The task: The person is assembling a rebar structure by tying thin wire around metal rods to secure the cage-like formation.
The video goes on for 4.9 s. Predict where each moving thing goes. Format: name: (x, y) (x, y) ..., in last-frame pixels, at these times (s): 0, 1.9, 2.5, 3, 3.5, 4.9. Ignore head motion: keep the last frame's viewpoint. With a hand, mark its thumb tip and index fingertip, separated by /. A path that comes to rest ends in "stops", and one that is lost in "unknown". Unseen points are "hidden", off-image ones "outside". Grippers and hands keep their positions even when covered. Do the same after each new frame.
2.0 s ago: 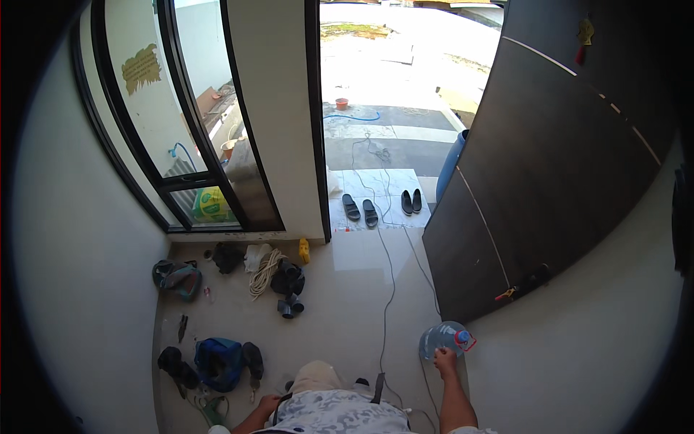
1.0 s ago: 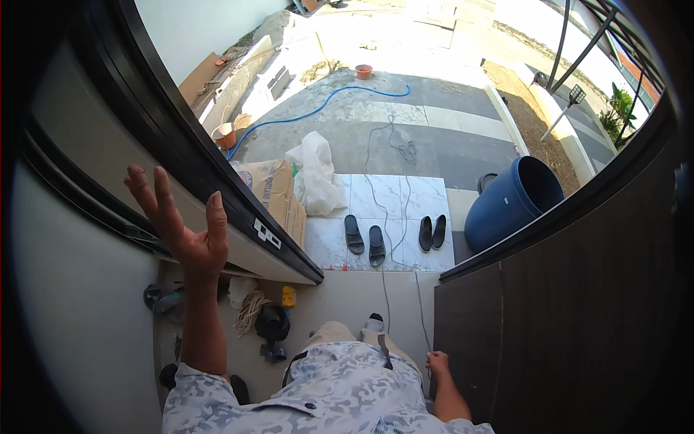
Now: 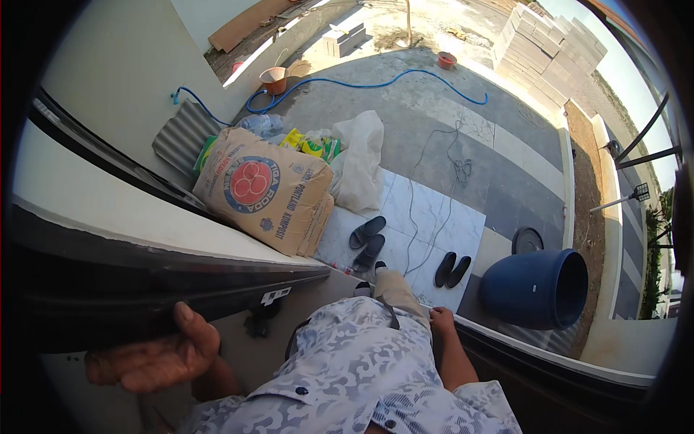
left hand: (170, 305)/(118, 381) (191, 284)/(107, 341) (165, 328)/(105, 375) (150, 340)/(116, 387) (154, 300)/(128, 382) (335, 113)/(331, 118)
right hand: (428, 309)/(430, 310) (401, 262)/(404, 263) (420, 236)/(422, 237) (436, 197)/(437, 199) (441, 203)/(444, 206) (456, 140)/(460, 144)

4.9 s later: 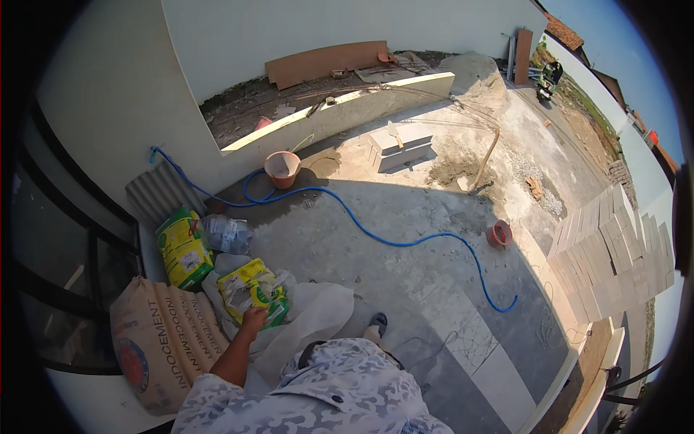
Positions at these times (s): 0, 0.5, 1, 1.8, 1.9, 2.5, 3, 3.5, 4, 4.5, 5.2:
bundle of thin tie wire: (317, 107) (317, 107) (317, 107) (317, 107) (317, 107) (317, 107) (316, 99) (333, 39) (338, 27) (339, 32) (316, 67)
thin tie wire strands: hidden hidden hidden hidden hidden hidden hidden hidden hidden (350, 36) (413, 44)
left hand: (266, 312)/(264, 309) (311, 321)/(309, 325) (320, 185)/(314, 185) (321, 154)/(318, 159) (321, 148)/(317, 152) (321, 116)/(312, 116) (311, 106)/(310, 108) (333, 43)/(333, 44) (340, 28)/(341, 29) (341, 35)/(340, 35) (319, 76)/(315, 77)
right hand: (398, 404)/(401, 406) (475, 243)/(475, 244) (432, 254)/(433, 257) (405, 128)/(407, 131) (402, 127)/(404, 130) (369, 112)/(368, 113) (371, 107)/(371, 110) (351, 55)/(350, 56) (352, 39)/(354, 37) (360, 39)/(360, 41) (432, 33)/(430, 37)

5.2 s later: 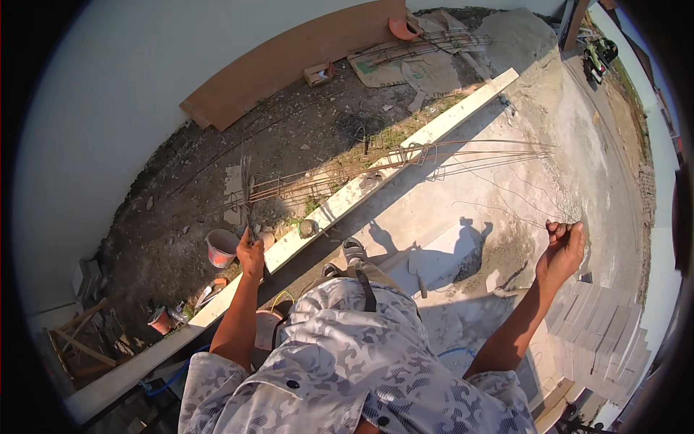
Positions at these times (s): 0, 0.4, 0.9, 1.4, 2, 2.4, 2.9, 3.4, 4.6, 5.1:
bundle of thin tie wire: (247, 206) (303, 223) (266, 242) (264, 257) (257, 269) stops
thin tie wire strands: (515, 206) (504, 290) (473, 285) (451, 256) (364, 266) (357, 256) (314, 198) (322, 228) (341, 240) (330, 235)
left hand: (262, 239)/(256, 226) (293, 256)/(280, 233) (280, 267)/(265, 257) (291, 261)/(276, 260) (364, 248)/(375, 247) (347, 227)/(355, 230) (309, 190)/(320, 191) (322, 224)/(337, 224) (346, 253)/(355, 249) (323, 234)/(335, 230)
right hand: (581, 226)/(569, 234) (543, 295)/(528, 308) (505, 292)/(497, 306) (472, 263)/(472, 273) (363, 278)/(371, 275) (382, 272)/(383, 273) (398, 283)/(398, 284) (379, 264)/(377, 243) (349, 230)/(346, 204) (336, 256)/(338, 216)

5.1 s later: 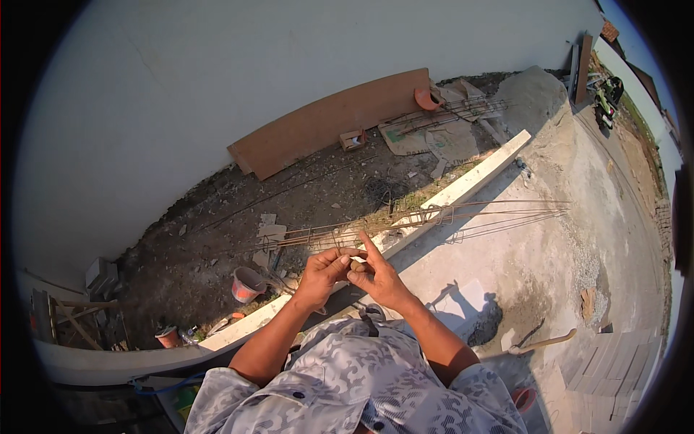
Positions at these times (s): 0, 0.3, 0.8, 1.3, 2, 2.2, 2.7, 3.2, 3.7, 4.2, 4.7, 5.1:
thin tie wire strands: (349, 256) (298, 251) (309, 251) (306, 258) (305, 260) (303, 260) (291, 246) (317, 258) (335, 271) stops
left hand: (343, 254)/(353, 254) (249, 224)/(258, 220) (298, 240)/(302, 237) (321, 256)/(327, 256) (318, 259)/(324, 258) (316, 261)/(322, 258) (305, 248)/(312, 243) (306, 234)/(315, 232) (297, 234)/(312, 231) (306, 235)/(317, 235) (301, 235)/(312, 232) (290, 228)/(298, 221)
right hand: (352, 272)/(357, 242) (394, 287)/(391, 285) (375, 290)/(375, 287) (374, 292)/(376, 288) (369, 288)/(372, 288) (368, 289)/(371, 286) (346, 310)/(353, 315) (377, 311)/(386, 317) (401, 310)/(410, 321) (408, 314)/(416, 323) (416, 316)/(421, 322) (411, 322)/(411, 324)

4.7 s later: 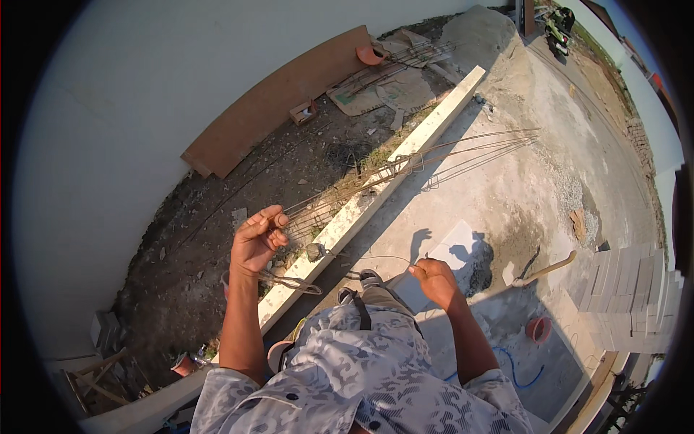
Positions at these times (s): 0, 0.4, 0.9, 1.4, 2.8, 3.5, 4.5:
thin tie wire strands: (317, 243) (319, 247) (328, 239) (291, 239) (297, 289) (299, 288) (310, 255)
left hand: (266, 220)/(277, 213) (255, 216)/(261, 206) (262, 209)/(268, 201) (234, 213)/(240, 201) (283, 284)/(291, 282) (274, 283)/(282, 278) (275, 237)/(285, 229)
right hand: (411, 272)/(418, 277) (407, 279)/(408, 281) (430, 267)/(431, 267) (410, 276)/(412, 278) (344, 285)/(341, 284) (349, 279)/(351, 279) (380, 288)/(388, 294)

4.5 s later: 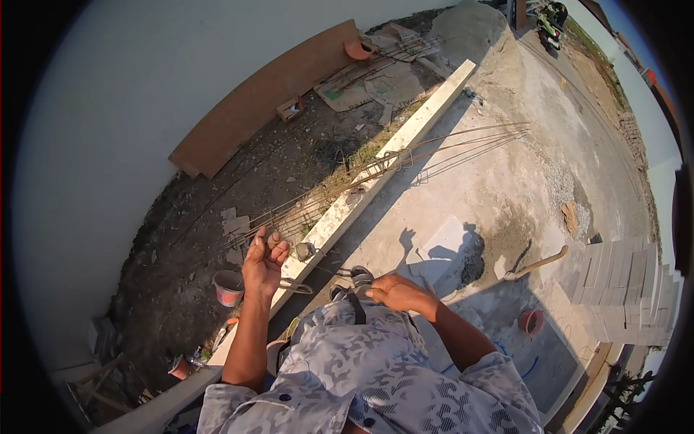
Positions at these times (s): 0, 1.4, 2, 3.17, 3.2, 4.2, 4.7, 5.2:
thin tie wire strands: (298, 258) (327, 263) (372, 209) (414, 92) (411, 90) (367, 172) (381, 184) (379, 183)
left hand: (262, 241)/(272, 233) (264, 235)/(273, 231) (320, 170)/(323, 170) (381, 76)/(385, 79) (372, 70)/(377, 73) (345, 170)/(349, 176) (370, 181)/(366, 185) (363, 183)/(367, 187)
right hand: (370, 289)/(378, 294) (415, 278)/(418, 285) (450, 260)/(447, 267) (509, 172)/(502, 173) (500, 170)/(495, 172) (399, 176)/(400, 176) (403, 183)/(405, 180) (395, 181)/(396, 179)

